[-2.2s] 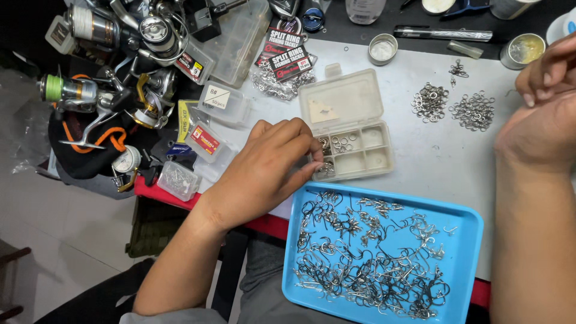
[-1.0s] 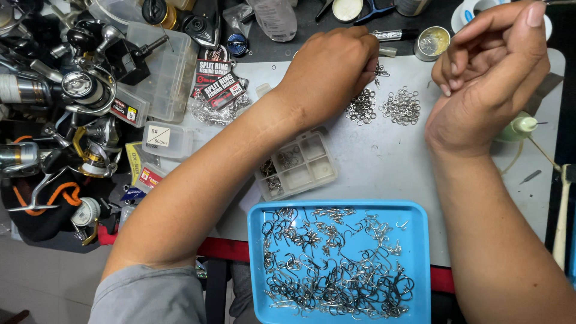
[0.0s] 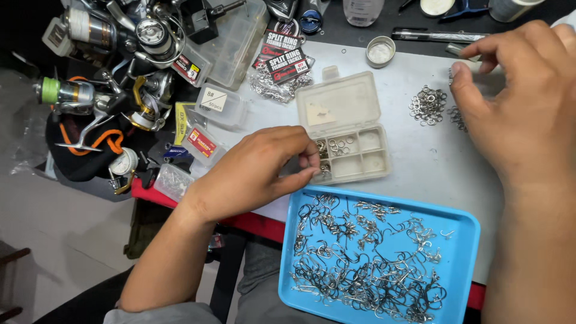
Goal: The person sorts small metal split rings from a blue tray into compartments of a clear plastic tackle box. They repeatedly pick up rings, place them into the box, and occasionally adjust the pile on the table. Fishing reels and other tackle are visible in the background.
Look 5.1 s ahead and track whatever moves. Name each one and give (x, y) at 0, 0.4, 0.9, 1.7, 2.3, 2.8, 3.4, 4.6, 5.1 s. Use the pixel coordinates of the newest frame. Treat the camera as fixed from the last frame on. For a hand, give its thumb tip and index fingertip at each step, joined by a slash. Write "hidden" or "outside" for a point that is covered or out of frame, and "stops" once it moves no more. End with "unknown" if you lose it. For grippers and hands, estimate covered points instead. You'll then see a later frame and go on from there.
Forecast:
left hand: (316, 172)/(311, 169) (317, 172)/(313, 168) (343, 57)/(341, 65) (276, 45)/(300, 60) (286, 38)/(311, 53) (296, 40)/(316, 55) (300, 44)/(316, 57) (273, 36)/(292, 49) (277, 42)/(296, 55)
right hand: (467, 59)/(468, 57) (463, 84)/(471, 74) (458, 83)/(468, 80) (321, 175)/(330, 169) (465, 87)/(458, 86) (455, 89)/(449, 87) (426, 97)/(430, 87) (318, 191)/(320, 190) (386, 132)/(382, 119)

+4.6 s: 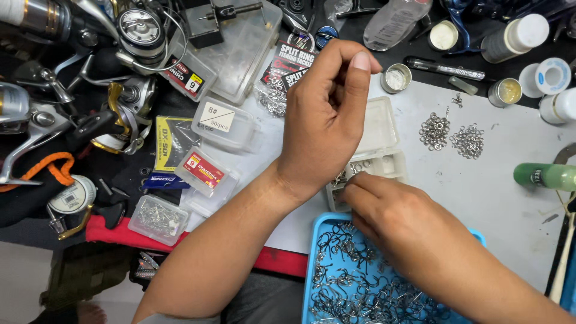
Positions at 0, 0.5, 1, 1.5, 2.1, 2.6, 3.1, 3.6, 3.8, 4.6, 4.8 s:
small metal swivel: hidden hidden hidden hidden hidden hidden hidden (459, 105) (465, 107) (440, 142) (437, 144)
left hand: (364, 59)/(374, 75) (372, 68)/(381, 83) (389, 69)/(394, 85) (387, 67)/(390, 83) (377, 67)/(384, 82) (378, 66)/(383, 80) (382, 69)/(386, 85) (383, 68)/(387, 85) (384, 68)/(387, 85) (436, 144)/(432, 144) (438, 150)/(436, 143)
right hand: (352, 218)/(354, 217) (439, 163)/(435, 150) (468, 113)/(457, 106) (463, 119)/(469, 115) (435, 156)/(454, 143) (413, 184)/(403, 171) (470, 111)/(468, 109) (467, 116)/(468, 117) (477, 117)/(475, 120) (444, 150)/(444, 152) (439, 153)/(439, 151)

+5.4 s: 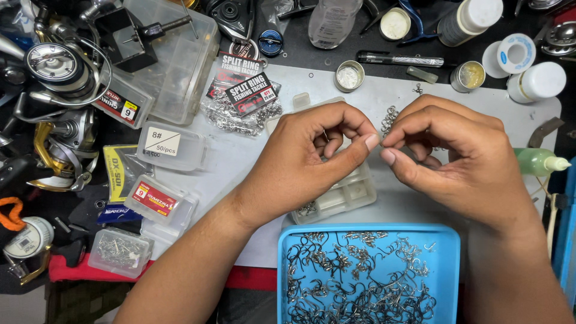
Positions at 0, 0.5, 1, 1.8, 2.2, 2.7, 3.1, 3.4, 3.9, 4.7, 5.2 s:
small metal swivel: (380, 146) (370, 154) hidden hidden hidden hidden hidden hidden hidden hidden hidden
small metal swivel: hidden hidden hidden (418, 90) (418, 94) (416, 104) (386, 146) (354, 170) (309, 204) hidden hidden
left hand: (374, 141)/(372, 144) (364, 130)/(358, 142) (316, 91)/(325, 115) (333, 96)/(337, 117) (330, 93)/(335, 116) (346, 107)/(342, 121) (377, 152)/(383, 129) (363, 157)/(359, 157) (294, 209)/(289, 207) (315, 119)/(293, 122) (316, 121)/(294, 124)
right hand: (380, 153)/(387, 145) (379, 153)/(387, 156) (332, 219)/(323, 209) (429, 97)/(430, 92) (429, 104)/(429, 99) (424, 109)/(429, 107) (396, 150)/(410, 134) (433, 97)/(442, 86) (420, 103)/(418, 99) (425, 113)/(427, 104) (358, 209)/(335, 198)

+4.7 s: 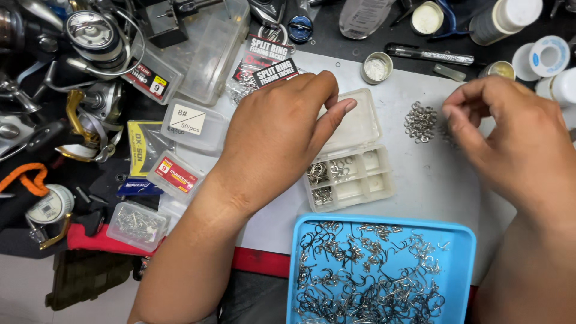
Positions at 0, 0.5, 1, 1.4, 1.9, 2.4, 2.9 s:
left hand: (350, 105)/(326, 107) (350, 107)/(326, 109) (358, 148)/(352, 132) (386, 165)/(399, 144) (400, 164)/(403, 146) (432, 115)/(417, 115) (415, 125)/(390, 127)
right hand: (455, 110)/(458, 101) (384, 199)/(361, 187) (465, 107)/(462, 102) (449, 119)/(443, 104) (447, 114)/(452, 111) (470, 121)/(483, 117) (467, 122)/(475, 121)

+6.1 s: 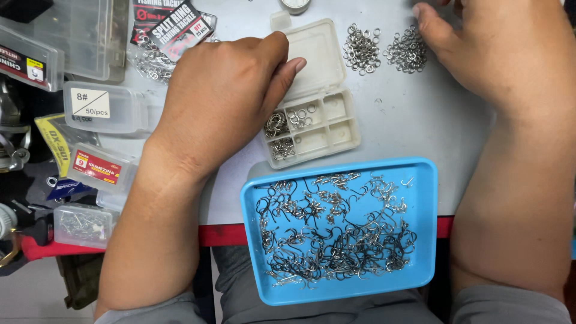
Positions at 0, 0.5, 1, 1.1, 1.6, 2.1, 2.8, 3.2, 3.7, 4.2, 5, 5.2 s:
small metal split ring: hidden hidden hidden (371, 58) (325, 128) (313, 143) stops
left hand: (299, 62)/(266, 69) (299, 68)/(271, 73) (301, 73)/(279, 80) (299, 71)/(278, 78) (300, 71)/(278, 75) (301, 73)/(278, 77) (305, 88)/(283, 84) (301, 89)/(279, 84) (300, 90)/(280, 82) (296, 90)/(277, 84) (290, 74)/(269, 69) (286, 69)/(268, 67)
right hand: (425, 9)/outside (391, 37)/(380, 25) (390, 36)/(395, 24) (378, 56)/(379, 48) (322, 134)/(324, 130) (372, 60)/(370, 54) (396, 51)/(381, 37) (393, 55)/(389, 44) (328, 145)/(326, 136) (385, 48)/(378, 35) (342, 106)/(336, 95) (315, 144)/(315, 138)

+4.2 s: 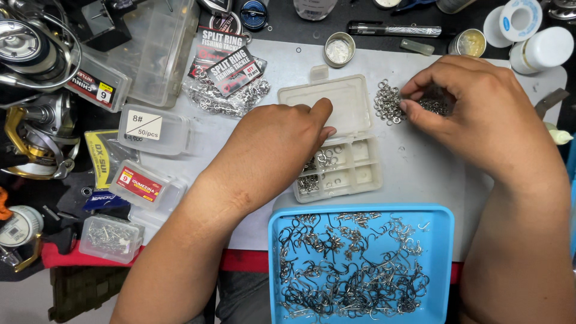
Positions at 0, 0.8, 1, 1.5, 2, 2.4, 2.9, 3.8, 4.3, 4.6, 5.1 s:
left hand: (330, 132)/(313, 125) (327, 119)/(309, 112) (324, 114)/(309, 110) (326, 114)/(311, 112) (342, 115)/(328, 109) (391, 96)/(388, 84) (374, 75)/(383, 81) (376, 131)/(381, 131) (376, 160)/(374, 157) (371, 89)/(376, 91) (371, 88)/(375, 94)
right hand: (414, 105)/(408, 93) (376, 154)/(372, 144) (351, 186)/(350, 180) (372, 166)/(362, 161) (433, 77)/(428, 73) (463, 41)/(457, 40) (492, 22)/(489, 37) (451, 51)/(452, 50) (457, 45)/(458, 50) (462, 44)/(463, 46) (458, 46)/(462, 47)

